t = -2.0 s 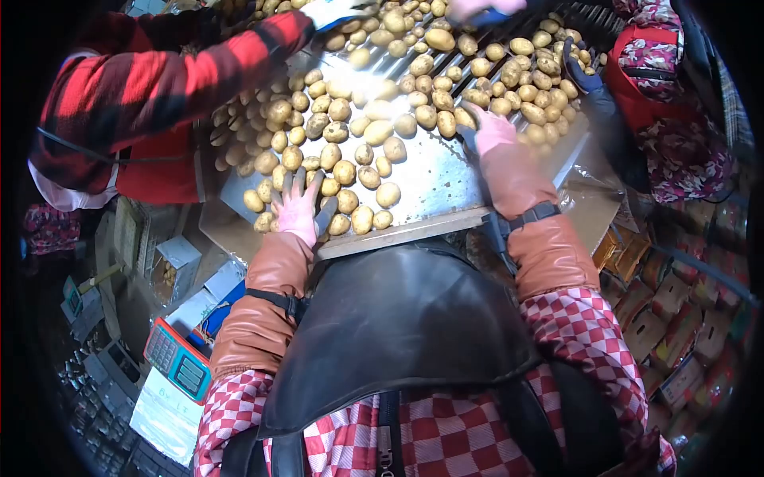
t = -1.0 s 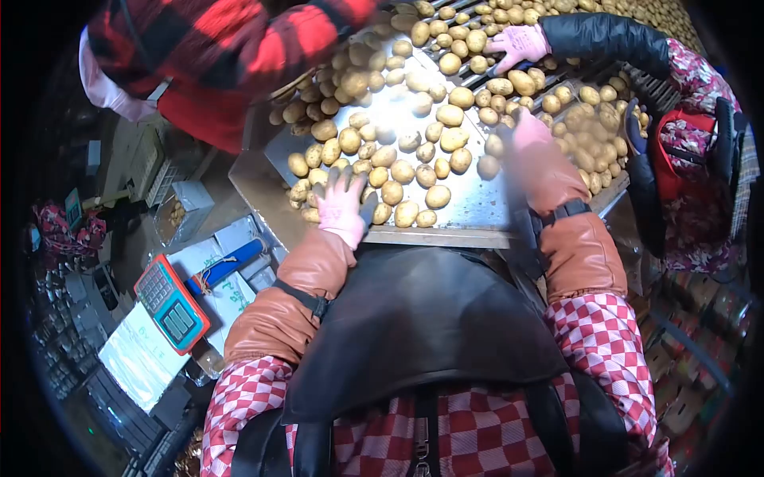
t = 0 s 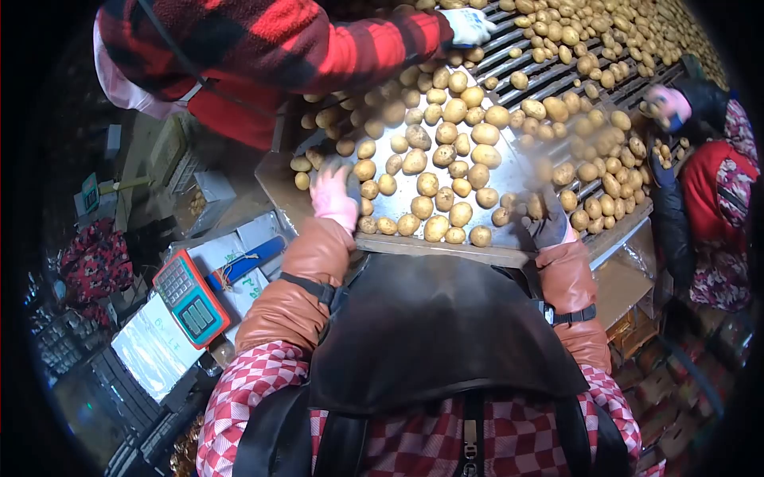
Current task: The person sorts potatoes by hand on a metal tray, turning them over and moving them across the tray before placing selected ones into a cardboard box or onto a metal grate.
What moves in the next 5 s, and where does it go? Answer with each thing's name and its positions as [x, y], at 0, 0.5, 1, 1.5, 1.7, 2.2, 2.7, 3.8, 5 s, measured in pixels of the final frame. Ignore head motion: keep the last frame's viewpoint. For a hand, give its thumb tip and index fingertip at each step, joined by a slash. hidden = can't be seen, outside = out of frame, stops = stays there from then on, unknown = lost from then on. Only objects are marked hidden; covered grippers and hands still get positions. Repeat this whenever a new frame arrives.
left hand: [358, 181]/[353, 165] [360, 165]/[358, 151] [430, 189]/[438, 159] [346, 123]/[335, 102] [394, 100]/[366, 78] [401, 128]/[405, 103] [434, 150]/[437, 120] [295, 157]/[302, 151] [402, 140]/[390, 114]
right hand: [548, 187]/[528, 185] [512, 179]/[495, 184] [510, 156]/[504, 151] [486, 180]/[479, 165] [504, 140]/[499, 133] [485, 72]/[485, 69] [487, 79]/[480, 73] [460, 61]/[464, 66] [500, 191]/[474, 179]

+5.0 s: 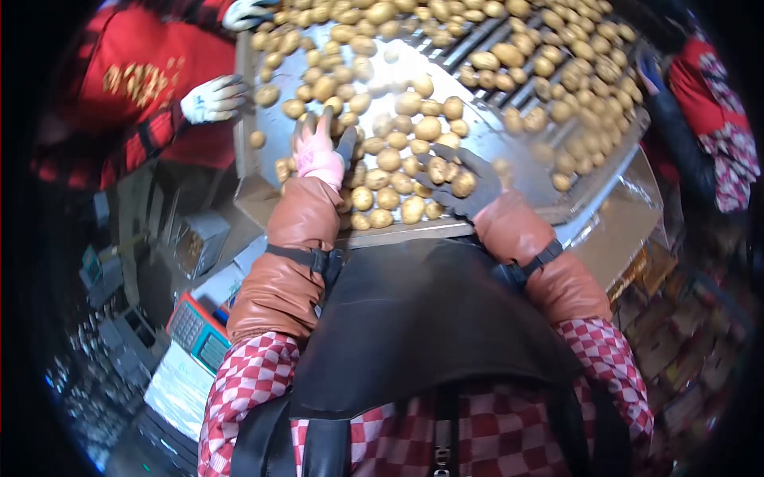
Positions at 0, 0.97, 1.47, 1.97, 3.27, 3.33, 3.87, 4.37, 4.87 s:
handful of blemished potatoes: [450, 175] [568, 239] [602, 261] hidden hidden hidden hidden hidden hidden
handful of yellow potatoes: hidden hidden hidden hidden hidden [427, 154] [445, 118] [460, 125] [478, 135]
left hand: [354, 132]/[336, 110] [411, 164]/[412, 135] [411, 162]/[408, 134] [422, 190]/[418, 155] [365, 136]/[359, 135] [392, 120]/[387, 116] [321, 126]/[316, 107] [340, 91]/[333, 78] [329, 76]/[314, 68]
right hand: [466, 156]/[436, 150] [596, 341]/[594, 332] [616, 259]/[614, 251] [577, 176]/[580, 155] [435, 133]/[418, 141] [435, 122]/[416, 134] [458, 122]/[453, 105] [411, 112]/[398, 106] [474, 132]/[465, 116]

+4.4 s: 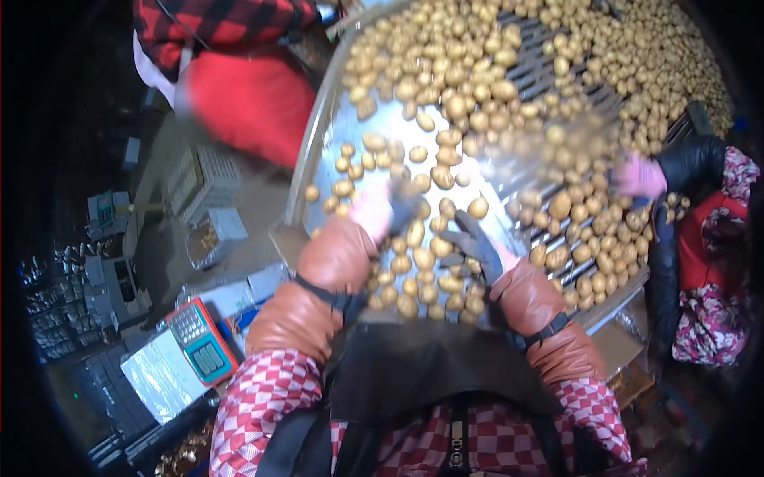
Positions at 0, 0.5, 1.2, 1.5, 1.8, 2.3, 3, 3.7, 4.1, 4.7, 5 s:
handful of yellow potatoes: [495, 252] [507, 269] [595, 351] [569, 360] hidden hidden hidden hidden hidden hidden hidden
large oval yellow potato: hidden hidden hidden hidden hidden [571, 295] [575, 324] [561, 370] [561, 370] hidden hidden
small blemished potato: hidden hidden hidden hidden hidden [568, 335] [566, 363] [555, 376] [557, 426] hidden hidden
left hand: [407, 194]/[404, 174] [398, 166]/[386, 150] [437, 277]/[435, 245] [462, 299]/[467, 266] [508, 335]/[513, 315] [448, 266]/[461, 234] [465, 289]/[483, 262] [455, 254]/[458, 218] [452, 257]/[458, 221] [411, 292]/[412, 264] [413, 301]/[414, 273]
right hand: [461, 238]/[451, 222] [505, 268]/[502, 248] [608, 355]/[605, 344] [589, 345]/[589, 328] [518, 354]/[521, 326] [593, 330]/[580, 303] [596, 355]/[589, 336] [570, 377]/[569, 370] [548, 410]/[546, 408] [556, 300]/[547, 288] [492, 263]/[500, 242]

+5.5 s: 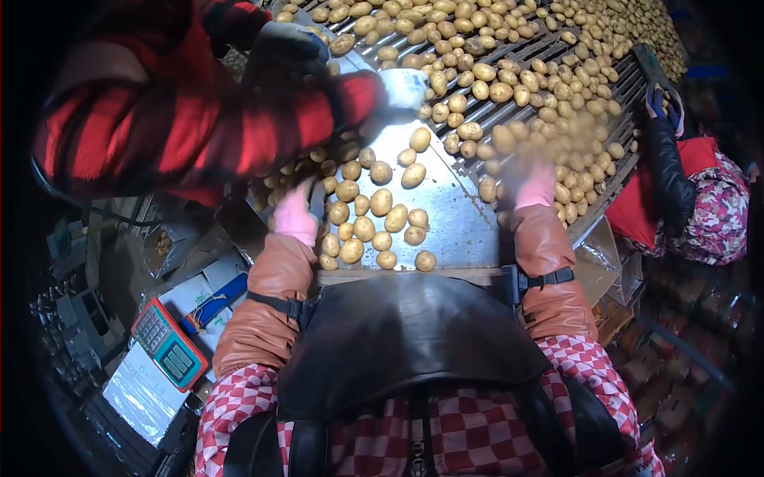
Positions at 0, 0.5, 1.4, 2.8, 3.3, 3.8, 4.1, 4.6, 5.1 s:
large round yellow potato: [470, 131] [495, 131] [538, 242] hidden hidden hidden hidden hidden hidden
left hand: [329, 192]/[318, 173] [363, 216]/[354, 179] [402, 247]/[418, 210] [338, 238]/[331, 218] [374, 248]/[385, 228] [319, 151]/[310, 136] [341, 208]/[340, 181] [353, 209]/[351, 195] [387, 195]/[396, 169]
right hand: [496, 172]/[503, 158] [506, 142]/[508, 126] [537, 251]/[553, 229] [417, 242]/[415, 221] [467, 196]/[470, 185] [434, 212]/[435, 204] [464, 205]/[461, 196] [472, 131]/[480, 112] [442, 100]/[438, 92]

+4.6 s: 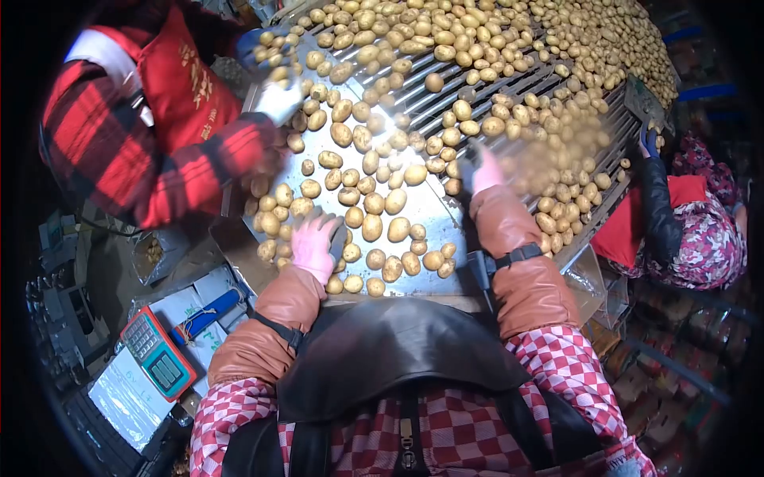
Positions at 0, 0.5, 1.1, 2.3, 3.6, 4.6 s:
handful of spotted potatoes: hidden hidden hidden hidden [391, 214] [423, 229]
left hand: [348, 235]/[347, 221] [381, 223]/[390, 198] [372, 144]/[364, 113] [330, 267]/[324, 248] [317, 126]/[318, 113] [372, 215]/[372, 197]
right hand: [464, 163]/[472, 145] [438, 134]/[434, 125] [421, 120]/[416, 88] [423, 211]/[424, 196] [398, 178]/[376, 178] [455, 213]/[428, 199]

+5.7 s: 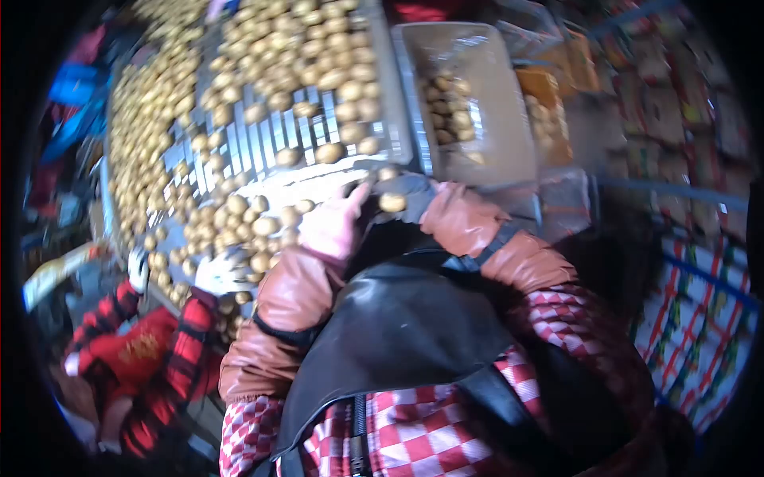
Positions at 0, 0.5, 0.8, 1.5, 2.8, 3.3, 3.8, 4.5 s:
handful of spotted potatoes: [392, 193] [539, 208] [473, 225] [545, 90] hidden hidden hidden hidden
small brownish potato: hidden [408, 195] [453, 201] hidden hidden hidden hidden hidden
left hand: [369, 213]/[375, 176] [395, 185]/[412, 183] [439, 201]/[450, 189] [372, 198]/[373, 175] [232, 312]/[215, 316] [219, 304]/[205, 292] [259, 308]/[241, 301] [250, 336]/[243, 325]
right hand: [383, 182]/[364, 175] [557, 188]/[536, 181] [486, 199]/[458, 207] [558, 77]/[543, 72] [246, 204]/[242, 197] [276, 247]/[276, 245] [373, 220]/[359, 208] [280, 269]/[261, 275]

